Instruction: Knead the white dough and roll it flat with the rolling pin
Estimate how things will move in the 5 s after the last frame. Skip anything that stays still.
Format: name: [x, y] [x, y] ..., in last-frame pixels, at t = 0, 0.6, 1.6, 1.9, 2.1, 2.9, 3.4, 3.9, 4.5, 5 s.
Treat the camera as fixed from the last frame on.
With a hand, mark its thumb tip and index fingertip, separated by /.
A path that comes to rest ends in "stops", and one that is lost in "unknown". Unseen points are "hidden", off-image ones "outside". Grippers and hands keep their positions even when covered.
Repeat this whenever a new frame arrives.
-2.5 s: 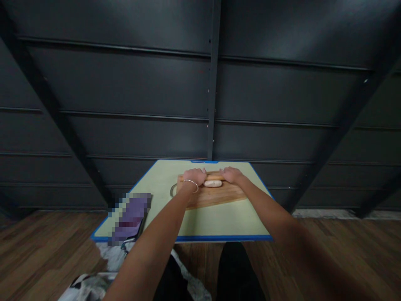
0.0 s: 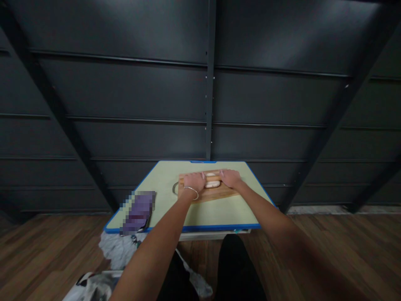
right hand: [219, 171]/[221, 175] [220, 172]/[222, 178] [222, 179]/[221, 180] [221, 183]/[223, 182] [221, 182]/[222, 181] [219, 178]/[223, 180] [219, 176]/[224, 181] [219, 174]/[223, 178] [216, 175]/[217, 175] unknown

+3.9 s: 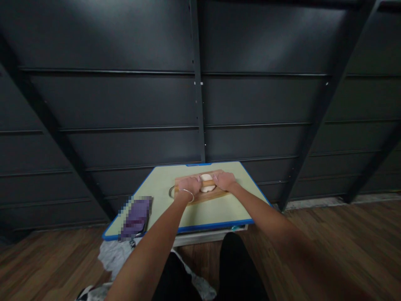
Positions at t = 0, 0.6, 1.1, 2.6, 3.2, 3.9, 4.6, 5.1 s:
left hand: [197, 179]/[196, 180] [198, 177]/[195, 179] [198, 174]/[194, 181] stops

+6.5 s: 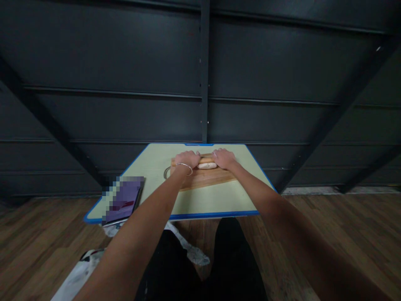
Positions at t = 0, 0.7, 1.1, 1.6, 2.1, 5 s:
left hand: [198, 153]/[192, 158] [197, 153]/[191, 160] [197, 154]/[191, 160] [197, 154]/[191, 161] [196, 155]/[191, 162] [199, 166]/[194, 167]
right hand: [213, 153]/[214, 156] [213, 153]/[214, 156] [213, 154]/[215, 157] [213, 154]/[215, 158] [213, 155]/[215, 158] [214, 162]/[214, 163]

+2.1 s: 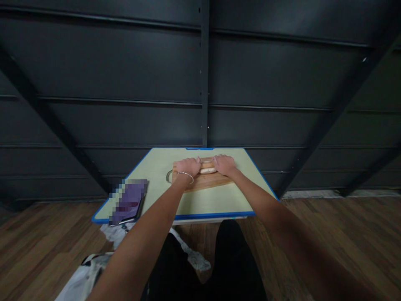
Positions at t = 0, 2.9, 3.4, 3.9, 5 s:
left hand: [197, 159]/[192, 165] [200, 169]/[195, 170] [200, 171]/[195, 171] [198, 169]/[195, 171] [199, 163]/[194, 165]
right hand: [214, 159]/[215, 161] [214, 165]/[214, 166] [214, 168]/[214, 167] [215, 164]/[216, 165] [211, 161]/[213, 163]

